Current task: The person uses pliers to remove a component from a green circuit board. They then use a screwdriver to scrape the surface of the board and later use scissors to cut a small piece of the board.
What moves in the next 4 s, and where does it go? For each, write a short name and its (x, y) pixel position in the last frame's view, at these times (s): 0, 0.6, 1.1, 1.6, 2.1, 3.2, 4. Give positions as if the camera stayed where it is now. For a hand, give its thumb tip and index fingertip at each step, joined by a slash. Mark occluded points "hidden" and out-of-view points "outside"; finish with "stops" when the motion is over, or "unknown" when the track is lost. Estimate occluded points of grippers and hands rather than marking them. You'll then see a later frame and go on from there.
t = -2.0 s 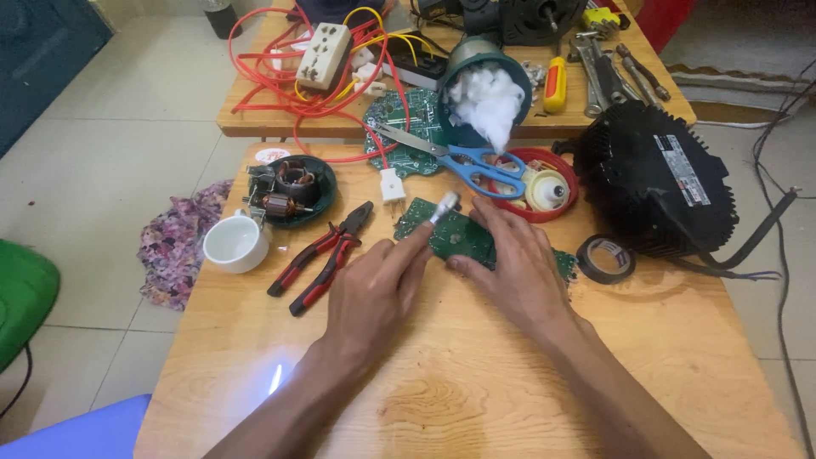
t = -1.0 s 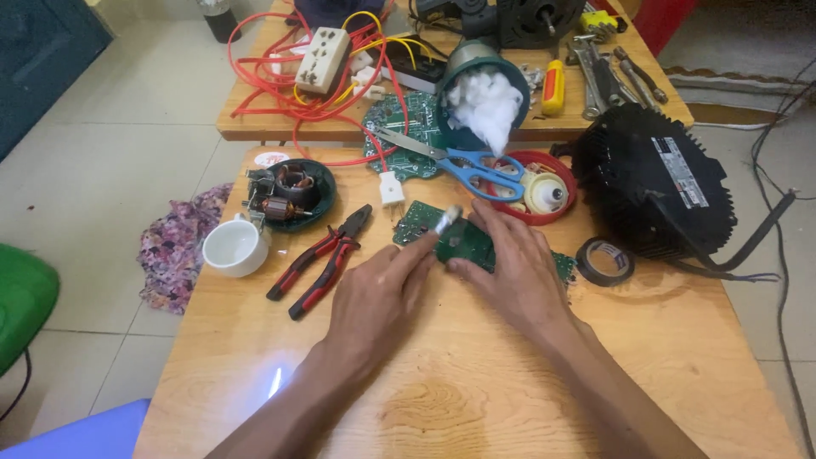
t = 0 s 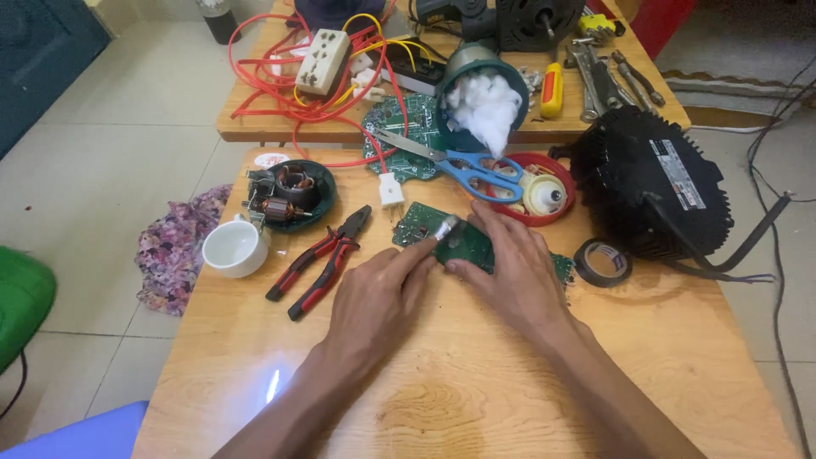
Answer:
left hand: (430, 262)/(436, 245) (425, 261)/(432, 240) (431, 272)/(436, 255) (433, 266)/(437, 253) (431, 264)/(435, 247) (418, 253)/(425, 230) (429, 270)/(433, 252)
right hand: (449, 268)/(475, 201) (450, 268)/(473, 202) (453, 268)/(473, 204) (452, 267)/(473, 204) (452, 268)/(474, 203) (450, 260)/(446, 239) (457, 267)/(474, 210)

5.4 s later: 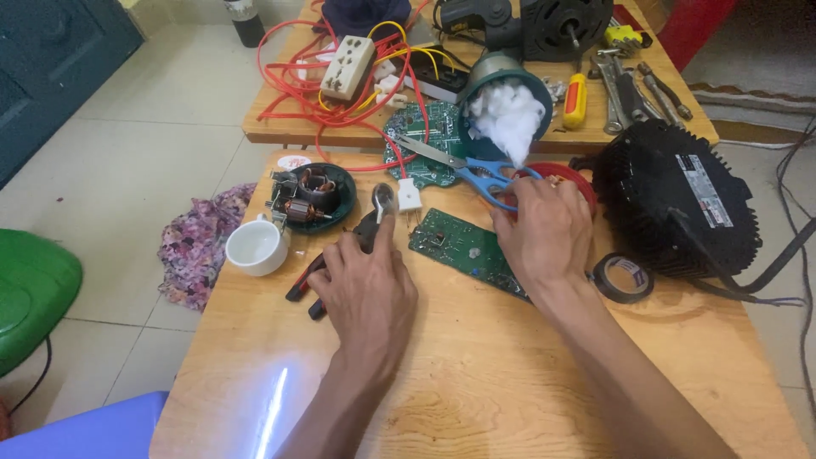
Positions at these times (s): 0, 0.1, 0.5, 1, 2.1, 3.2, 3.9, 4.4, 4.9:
blue-handled scissors: (468, 168) (470, 168) (478, 170) (406, 240) (460, 322) (361, 267) (438, 230) (465, 224) (499, 276)
left hand: (392, 258)/(389, 222) (401, 260)/(396, 225) (405, 257)/(401, 236) (400, 185)/(417, 194) (429, 309)/(458, 301) (429, 262)/(420, 251) (452, 287)/(462, 258) (390, 254)/(399, 240) (436, 291)/(458, 311)
right hand: (497, 215)/(512, 200) (497, 214)/(512, 203) (503, 198)/(514, 192) (427, 299)/(425, 304) (512, 249)/(501, 250) (461, 267)/(458, 254) (546, 213)/(531, 211) (567, 203)/(555, 212) (565, 210)/(557, 216)

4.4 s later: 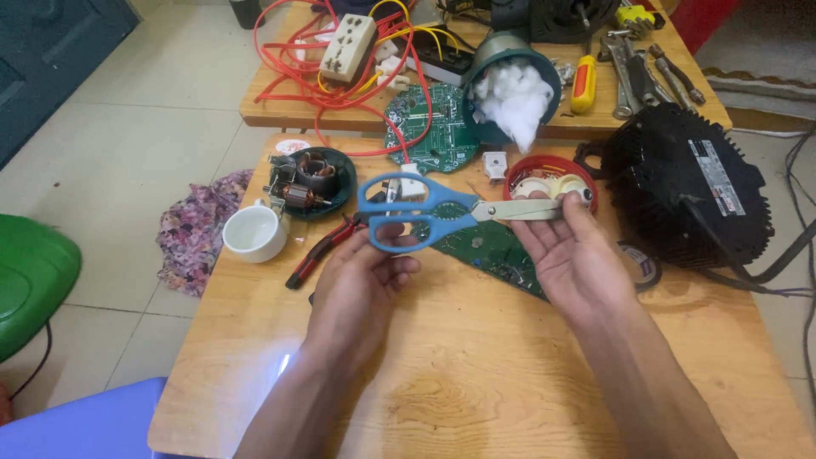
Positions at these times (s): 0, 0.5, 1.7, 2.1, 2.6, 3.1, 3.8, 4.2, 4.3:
blue-handled scissors: (468, 210) (503, 264) (464, 241) (458, 236) (412, 211) (408, 206) (389, 182) (388, 174) (388, 175)
rectangular green circuit board: (497, 251) (497, 251) (497, 251) (497, 251) (499, 254) (506, 257) (505, 262) (512, 267) (516, 272)
left hand: (391, 241)/(400, 226) (438, 279)/(460, 300) (442, 256)/(475, 262) (451, 252)/(481, 262) (433, 253)/(410, 229) (437, 245)/(412, 219) (387, 225)/(365, 201) (380, 210)/(368, 186) (382, 217)/(369, 197)
right hand: (575, 189)/(561, 198) (572, 196)/(564, 203) (514, 207)/(487, 208) (495, 219)/(483, 205) (465, 260)/(466, 241) (491, 257)/(484, 250) (476, 247)/(472, 234) (462, 269)/(457, 248) (465, 279)/(461, 258)

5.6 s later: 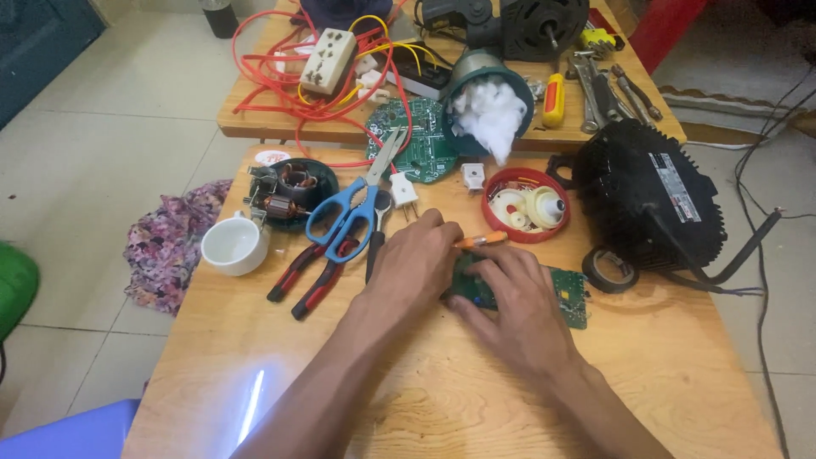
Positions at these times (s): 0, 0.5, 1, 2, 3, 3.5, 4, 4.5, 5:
rectangular green circuit board: (497, 280) (479, 278) stops
thin orange screwdriver: (472, 242) (385, 230) (384, 235) (377, 286) (371, 293) (386, 298) (385, 291) (378, 287) (391, 290)
left hand: (438, 252)/(449, 249) (404, 243)/(395, 227) (417, 241)/(400, 251) (416, 289)/(404, 285) (415, 284)/(398, 285) (421, 292)/(408, 295) (423, 289)/(408, 290) (417, 285)/(405, 285) (423, 286)/(414, 284)
right hand: (452, 302)/(468, 276) (439, 292)/(456, 246) (427, 282)/(451, 237) (453, 282)/(461, 251) (441, 274)/(438, 268) (426, 299)/(442, 254) (430, 297)/(441, 254) (430, 293)/(440, 255) (432, 297)/(433, 278)

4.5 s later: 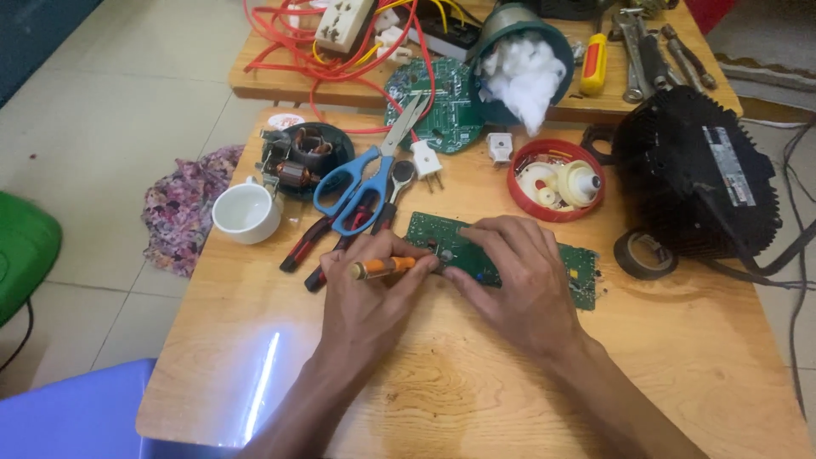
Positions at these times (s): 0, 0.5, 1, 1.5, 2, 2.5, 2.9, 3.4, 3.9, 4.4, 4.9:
thin orange screwdriver: (394, 265) (407, 269) (380, 255) (394, 215) (390, 203) (388, 209) (395, 212) (402, 222) (407, 285) (390, 237) (410, 277)
left hand: (435, 264)/(421, 263) (441, 265)/(432, 262) (417, 248)/(405, 252) (433, 229)/(415, 228) (420, 222)/(408, 218) (421, 229)/(412, 229) (419, 227)/(410, 230) (435, 244)/(420, 243) (444, 286)/(428, 281) (425, 256)/(412, 255) (442, 275)/(429, 281)
right hand: (448, 272)/(460, 232) (450, 276)/(452, 256) (440, 273)/(455, 253) (439, 271)/(454, 258) (438, 272)/(453, 257) (440, 272)/(453, 257) (449, 281)/(464, 261) (448, 284)/(463, 263) (449, 289)/(460, 269) (447, 288)/(458, 268) (447, 295)/(456, 271)

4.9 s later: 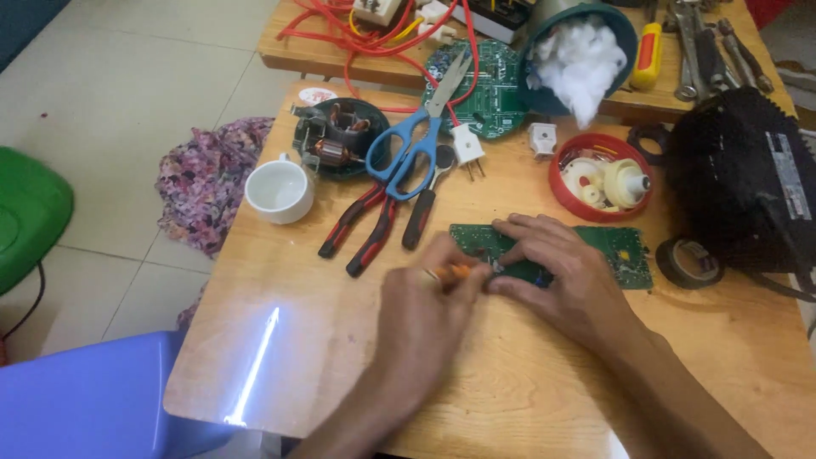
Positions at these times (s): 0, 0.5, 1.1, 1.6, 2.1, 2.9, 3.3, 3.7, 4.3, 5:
thin orange screwdriver: (455, 273) (432, 256) (441, 280) (492, 344) (432, 277) (450, 318) (442, 298) (480, 357) (472, 352) (432, 265)
left hand: (489, 273)/(477, 279) (469, 260)/(460, 260) (478, 273)/(472, 288) (489, 305)/(497, 318) (466, 275)/(454, 273) (464, 309)/(458, 308) (473, 302)/(461, 295) (477, 304)/(488, 309) (471, 307)/(486, 310) (461, 292)/(458, 277)

